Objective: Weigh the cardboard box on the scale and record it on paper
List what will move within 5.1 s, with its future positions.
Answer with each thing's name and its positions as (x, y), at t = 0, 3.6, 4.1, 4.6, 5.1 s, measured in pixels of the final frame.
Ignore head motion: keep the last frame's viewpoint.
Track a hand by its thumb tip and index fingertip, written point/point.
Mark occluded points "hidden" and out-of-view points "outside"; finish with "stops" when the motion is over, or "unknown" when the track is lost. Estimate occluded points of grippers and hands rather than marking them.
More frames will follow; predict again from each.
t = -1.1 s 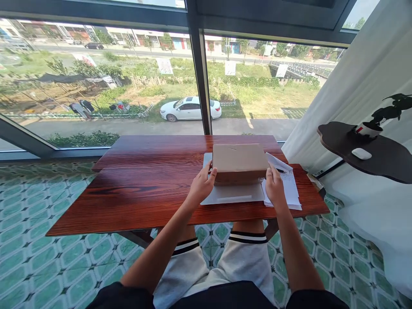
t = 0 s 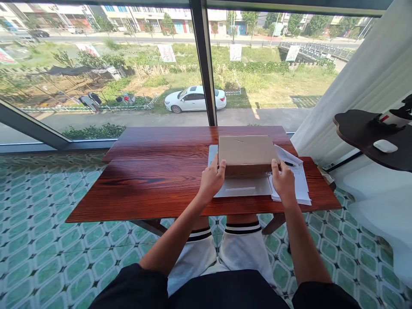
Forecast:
brown cardboard box: (247, 155) (188, 165) stops
black pen: (288, 165) (288, 165) (288, 165) (278, 160) (290, 160)
right hand: (273, 160)/(270, 161) (212, 167)/(216, 152) (274, 153)/(272, 148) (283, 164)/(280, 160) (284, 157)/(290, 162)

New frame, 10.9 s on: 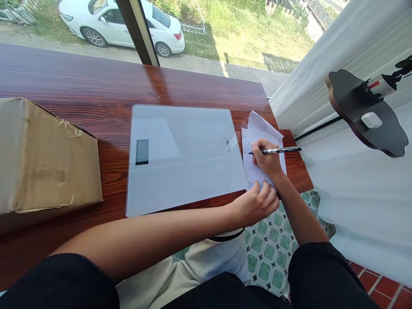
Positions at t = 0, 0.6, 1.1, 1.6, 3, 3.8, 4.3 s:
black pen: (276, 151) (295, 154) (262, 135) (258, 136) stops
left hand: (268, 206)/(275, 195) (269, 205)/(275, 194) (268, 205)/(274, 194) (267, 205)/(274, 195) (200, 210)/(217, 211) unknown
right hand: (251, 143)/(258, 155) (275, 131)/(275, 138) (272, 140)/(274, 132) (267, 143)/(269, 137) (271, 138)/(268, 141) (268, 136)/(268, 142) (183, 149)/(192, 156)

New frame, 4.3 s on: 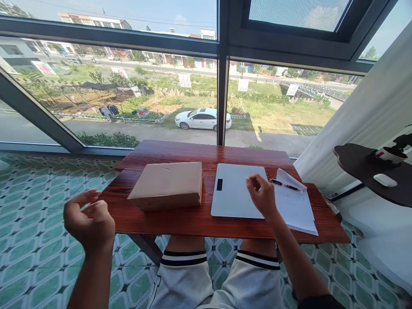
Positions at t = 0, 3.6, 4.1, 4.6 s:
brown cardboard box: (169, 185) (177, 175) (215, 170) (242, 169)
right hand: (247, 179)/(248, 184) (214, 184)/(210, 172) (253, 179)/(245, 169) (283, 176)/(274, 188)

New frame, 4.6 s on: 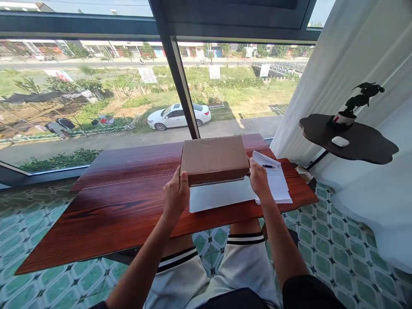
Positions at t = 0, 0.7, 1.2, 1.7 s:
brown cardboard box: (214, 160) (224, 162) stops
left hand: (183, 171)/(183, 164) (198, 171)/(198, 167) stops
right hand: (251, 158)/(246, 171) (255, 159)/(256, 171) (256, 159)/(258, 171) (256, 158)/(250, 168)

